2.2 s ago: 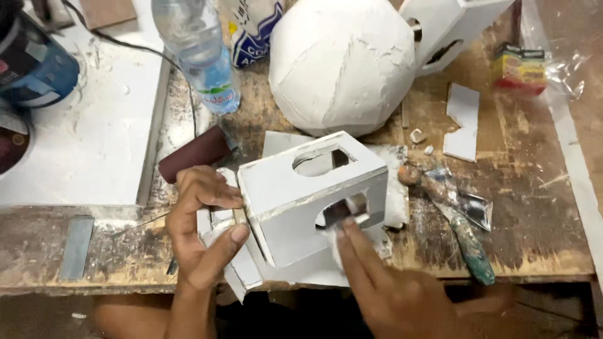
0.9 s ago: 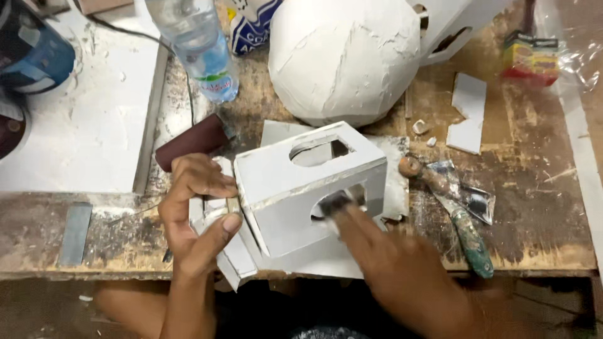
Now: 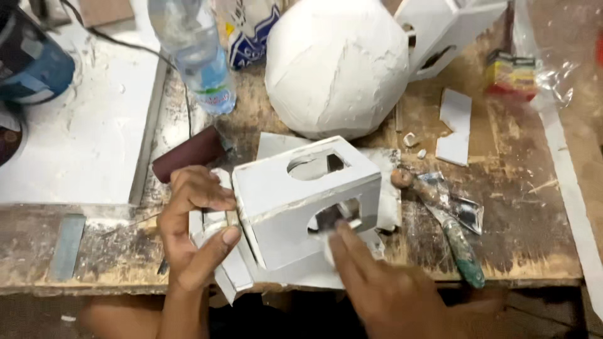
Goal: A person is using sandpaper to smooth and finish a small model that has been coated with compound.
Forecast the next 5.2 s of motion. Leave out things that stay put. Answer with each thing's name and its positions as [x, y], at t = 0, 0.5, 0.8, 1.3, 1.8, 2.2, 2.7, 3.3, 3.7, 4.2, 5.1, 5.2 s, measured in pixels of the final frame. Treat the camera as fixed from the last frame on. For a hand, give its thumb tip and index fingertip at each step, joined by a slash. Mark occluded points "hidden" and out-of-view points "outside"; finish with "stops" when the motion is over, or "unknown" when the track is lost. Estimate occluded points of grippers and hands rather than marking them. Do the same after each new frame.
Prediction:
white model tower with arched windows: [291, 209] [292, 204] [290, 208] [292, 200] [289, 208] [288, 208] [291, 197] [281, 203] [279, 195] [279, 195] [279, 207] [281, 205]
folded piece of dark sandpaper: [329, 220] [331, 212] [333, 216] [332, 207] [333, 215] [338, 213] [341, 217] [416, 230] [297, 218] [322, 215] [436, 203] [437, 199]
left hand: [236, 220]/[231, 199] [235, 231]/[230, 212] [231, 219]/[228, 195] [237, 222]/[231, 202] [233, 219]/[227, 198] [231, 221]/[227, 202] [232, 216]/[225, 196] [218, 191]/[211, 183] [214, 183]/[211, 177] [217, 181]/[212, 174] [214, 204]/[210, 194] [218, 224]/[212, 173]
right hand: [370, 254]/[342, 221] [369, 270]/[330, 237] [364, 252]/[342, 221] [372, 267]/[333, 232] [371, 263]/[340, 220] [365, 257]/[342, 228] [400, 268]/[351, 226] [411, 264]/[411, 248] [311, 272]/[291, 246] [362, 252]/[344, 229] [507, 222]/[448, 217] [481, 212]/[446, 219]

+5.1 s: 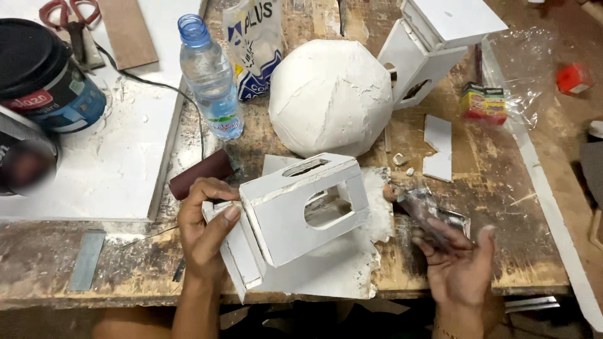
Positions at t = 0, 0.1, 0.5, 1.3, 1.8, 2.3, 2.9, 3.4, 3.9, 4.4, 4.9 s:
white model tower with arched windows: [287, 215] [290, 211] [284, 201] [297, 172] [265, 154] [271, 155] [273, 154] [282, 152] [268, 154] [266, 155] [264, 156]
folded piece of dark sandpaper: [426, 215] [427, 212] [420, 212] [415, 249] [308, 219] [301, 194] [302, 191] [299, 194] [297, 197] stops
left hand: [233, 212]/[230, 204] [238, 226]/[232, 186] [235, 235]/[194, 177] [291, 197]/[317, 138] [271, 115]/[252, 96] [281, 118]/[266, 111] [279, 115]/[265, 111] [278, 111]/[264, 104] [272, 112]/[259, 101] stops
right hand: [489, 229]/[437, 227] [467, 222]/[436, 230] [436, 223]/[433, 204] [424, 254]/[414, 249] [320, 242]/[313, 223] [330, 229]/[295, 200] [333, 228]/[300, 206] [320, 249]/[292, 212] [322, 256]/[291, 219] [325, 259]/[293, 221] [318, 247]/[288, 212]

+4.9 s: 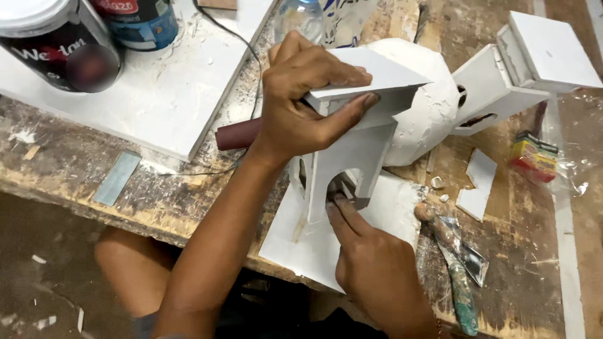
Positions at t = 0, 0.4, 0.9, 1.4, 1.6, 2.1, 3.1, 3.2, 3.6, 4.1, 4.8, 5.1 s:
white model tower with arched windows: [350, 137] [354, 137] [347, 143] [358, 135] [356, 135] [349, 136] [367, 133] stops
folded piece of dark sandpaper: [343, 191] [344, 190] [375, 219] [341, 191] [383, 221] [391, 170] [368, 188] [373, 192] [386, 195] [380, 218] [375, 193] [375, 194]
right hand: [349, 243]/[329, 200] [351, 238]/[330, 201] [414, 260]/[385, 214] [361, 251]/[338, 206] [362, 231]/[366, 209] [363, 175]/[393, 173] [369, 208]/[375, 204] [363, 198]/[389, 179] [377, 207]/[397, 189] [369, 209]/[389, 209] [366, 177]/[380, 190] [365, 174]/[385, 193]

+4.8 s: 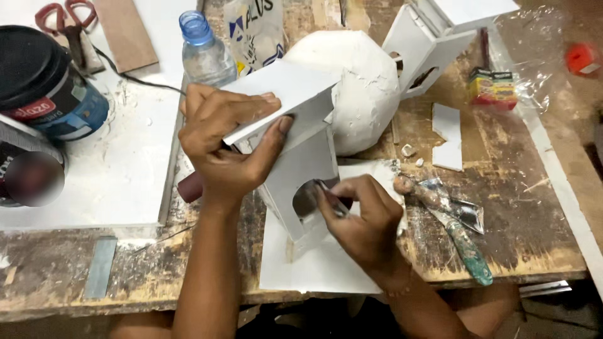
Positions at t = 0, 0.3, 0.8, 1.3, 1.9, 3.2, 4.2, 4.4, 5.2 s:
white model tower with arched windows: [295, 151] [294, 150] [293, 155] [294, 154] [290, 159] [290, 161] [283, 163] [285, 165] [291, 161]
folded piece of dark sandpaper: [334, 197] [334, 197] [336, 204] [345, 206] [399, 201] [351, 197] [339, 150] [335, 210] [337, 163]
left hand: [292, 110]/[277, 102] [284, 108]/[272, 99] [287, 117]/[275, 111] [289, 116]/[277, 111] [283, 118]/[270, 112] [282, 119]/[271, 109] [287, 111]/[282, 103] [288, 116]/[281, 108] [290, 107]/[280, 99]
right hand: [319, 185]/[336, 193] [319, 181]/[342, 194] [319, 190]/[340, 205] [327, 191]/[350, 208] [379, 203]/[408, 201] [340, 211]/[363, 214] [326, 156]/[370, 171] [326, 213]/[370, 217] [324, 174]/[342, 177]

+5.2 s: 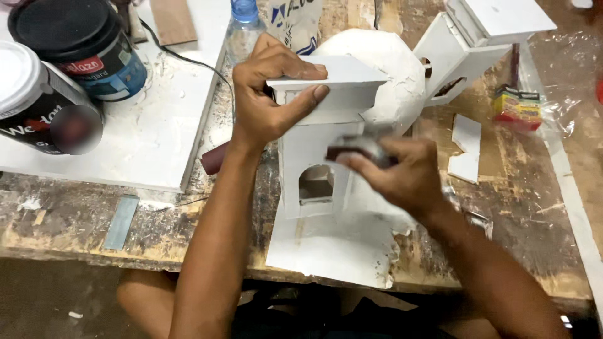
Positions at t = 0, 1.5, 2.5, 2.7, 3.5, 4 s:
white model tower with arched windows: [322, 137] [343, 165] [346, 204] [348, 201] [351, 205] [354, 203]
folded piece of dark sandpaper: [361, 151] [440, 254] [385, 210] [390, 204] [390, 205] [447, 216]
left hand: [330, 85]/[322, 77] [311, 84]/[300, 85] [319, 191]/[304, 144] [322, 194]/[300, 143] [324, 186]/[310, 139] [313, 184]/[307, 133]
right hand: [347, 159]/[364, 166] [436, 260]/[418, 213] [384, 200]/[402, 208] [383, 202]/[416, 209] [378, 195]/[405, 201] [460, 217]/[438, 206]

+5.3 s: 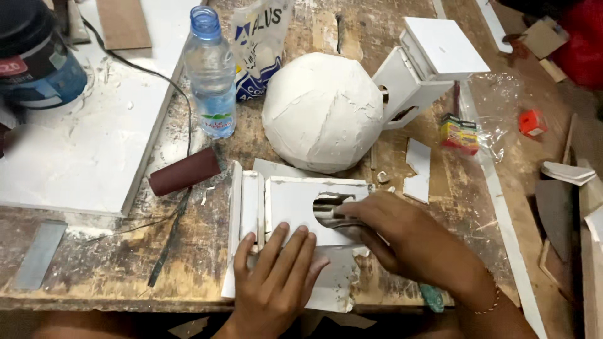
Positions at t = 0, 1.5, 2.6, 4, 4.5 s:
folded piece of dark sandpaper: [339, 213] [364, 217] [359, 221] [359, 219] [367, 222]
right hand: [363, 223]/[345, 213] [367, 250]/[362, 212] [349, 238]/[341, 220] [349, 237]/[346, 225] [347, 228]/[346, 221]

